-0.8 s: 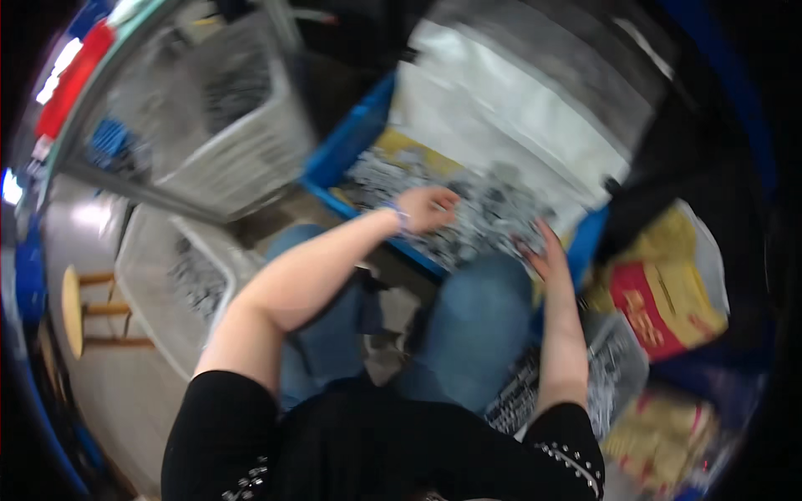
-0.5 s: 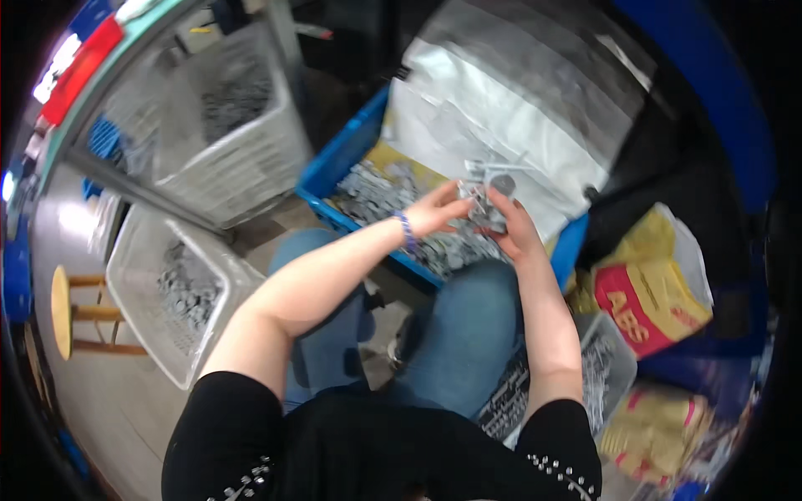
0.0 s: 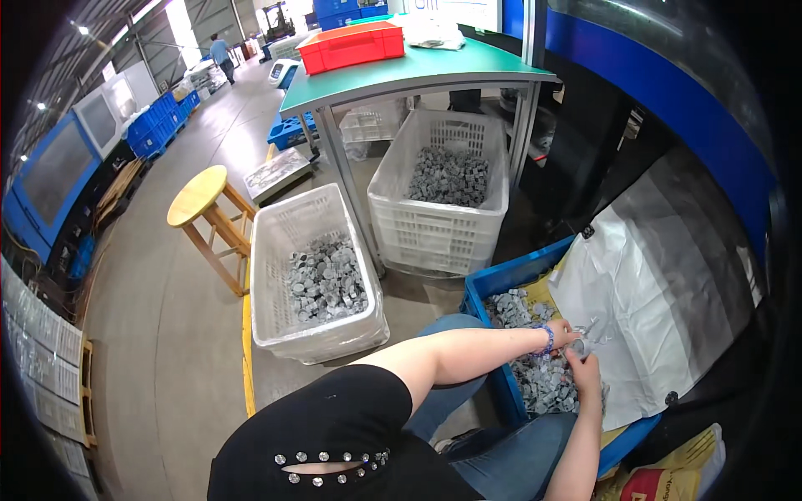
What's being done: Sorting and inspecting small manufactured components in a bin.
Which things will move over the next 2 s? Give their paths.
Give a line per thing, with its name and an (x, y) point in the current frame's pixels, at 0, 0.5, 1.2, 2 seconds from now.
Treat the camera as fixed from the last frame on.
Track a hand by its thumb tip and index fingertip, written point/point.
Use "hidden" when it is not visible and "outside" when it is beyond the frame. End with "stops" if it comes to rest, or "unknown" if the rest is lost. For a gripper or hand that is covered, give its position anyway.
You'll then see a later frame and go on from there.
gray round molded plastic part: (579, 348) (625, 349) hidden hidden
thin gray plastic sprue: (590, 329) (578, 308) (618, 441) hidden
left hand: (582, 338)/(569, 338) (577, 313)/(571, 313) (586, 336)/(585, 335) (588, 317)/(588, 321)
right hand: (569, 350)/(569, 352) (617, 343)/(619, 342) (555, 333)/(566, 279) unknown

